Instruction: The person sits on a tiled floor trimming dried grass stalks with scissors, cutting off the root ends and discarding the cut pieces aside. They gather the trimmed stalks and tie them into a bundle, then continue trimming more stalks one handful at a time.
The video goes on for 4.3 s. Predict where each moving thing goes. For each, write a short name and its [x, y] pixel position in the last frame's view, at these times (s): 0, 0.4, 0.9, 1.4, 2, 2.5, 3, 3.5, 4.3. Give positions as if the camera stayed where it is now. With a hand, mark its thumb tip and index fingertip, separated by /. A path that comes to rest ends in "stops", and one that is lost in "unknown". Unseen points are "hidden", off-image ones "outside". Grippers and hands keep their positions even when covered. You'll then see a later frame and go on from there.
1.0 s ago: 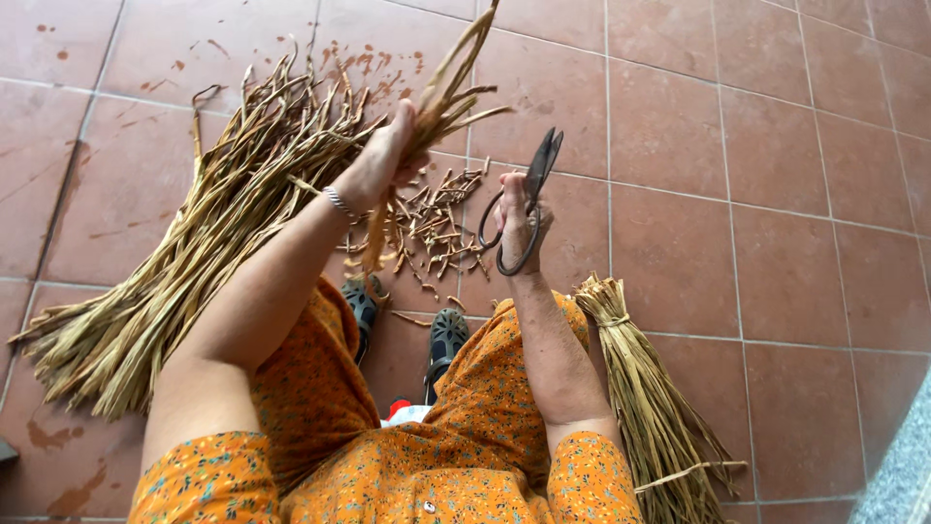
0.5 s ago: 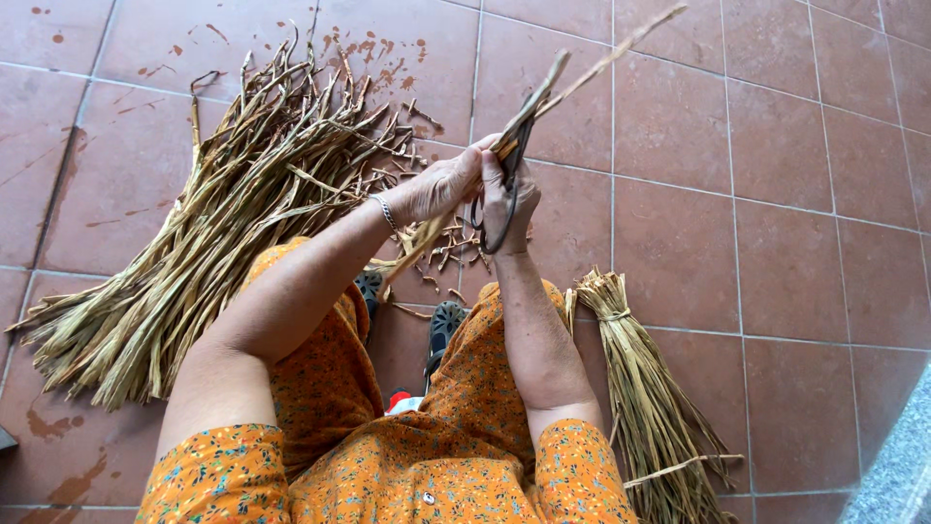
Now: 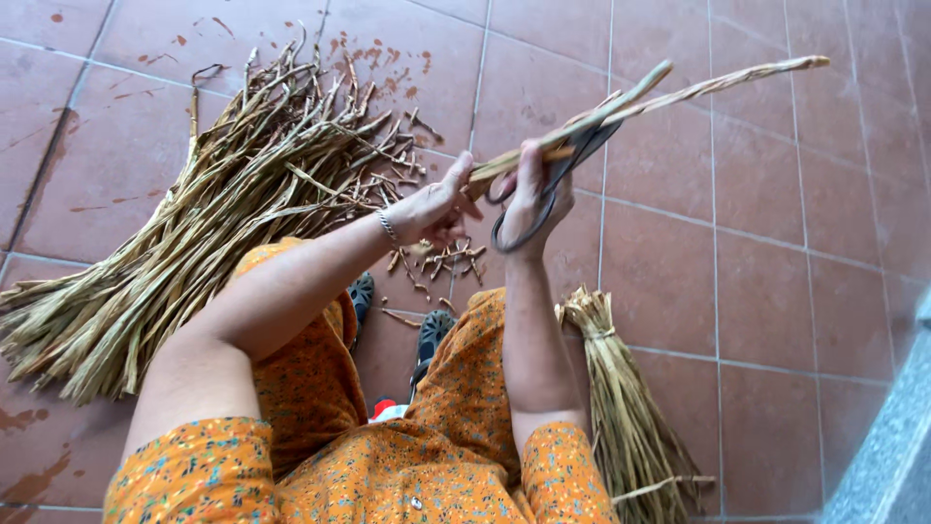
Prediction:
dark metal scissors: [554, 175] [478, 253] [434, 307] [412, 313] [511, 207] [514, 206] [514, 203] [529, 209] [547, 200]
handful of dried grass stalks: [531, 151] [430, 150] [376, 132] [373, 119] [439, 182] [443, 191] [444, 188] [457, 174] [458, 198]
left hand: [463, 154]/[481, 216] [438, 82]/[439, 91] [358, 36]/[363, 46] [391, 68]/[394, 66] [482, 168]/[486, 165] [482, 175]/[477, 184] [481, 180]/[473, 188] [483, 171]/[479, 175] [491, 200]/[488, 190]
right hand: [533, 152]/[523, 157] [445, 247]/[448, 251] [429, 311]/[435, 304] [432, 341]/[422, 288] [518, 197]/[496, 178] [519, 197]/[496, 197] [523, 196]/[494, 198] [519, 195]/[512, 191] [527, 182]/[519, 196]

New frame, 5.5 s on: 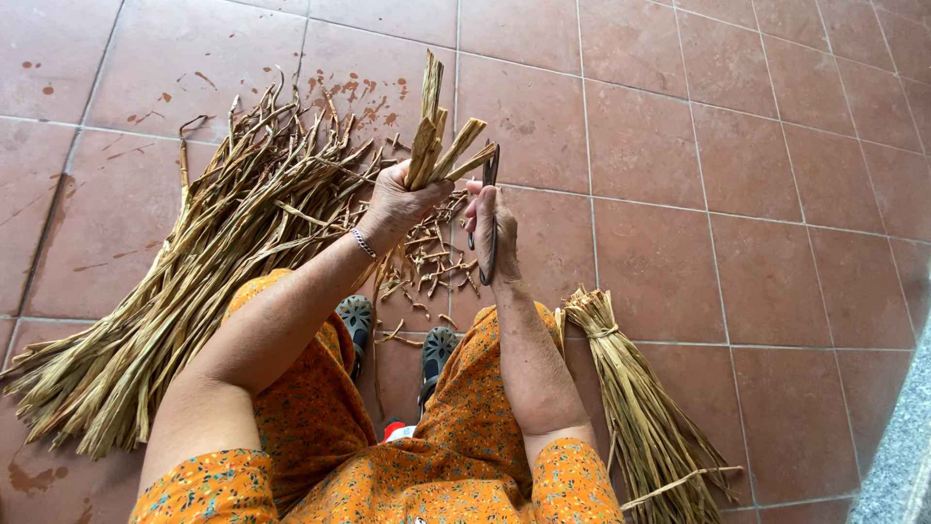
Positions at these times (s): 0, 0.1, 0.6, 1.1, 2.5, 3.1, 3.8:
handful of dried grass stalks: [415, 189] [414, 189] [416, 187] [414, 198] [428, 193] [435, 195] [429, 187]
left hand: [449, 185]/[443, 183] [449, 189]/[447, 183] [450, 187]/[445, 185] [449, 197]/[446, 194] [461, 181]/[459, 177] [467, 191]/[465, 188] [453, 189]/[458, 181]
right hand: [490, 190]/[468, 188] [491, 191]/[468, 192] [496, 193]/[462, 209] [499, 189]/[458, 203] [509, 199]/[481, 199] [506, 195]/[479, 207] [499, 194]/[473, 218]

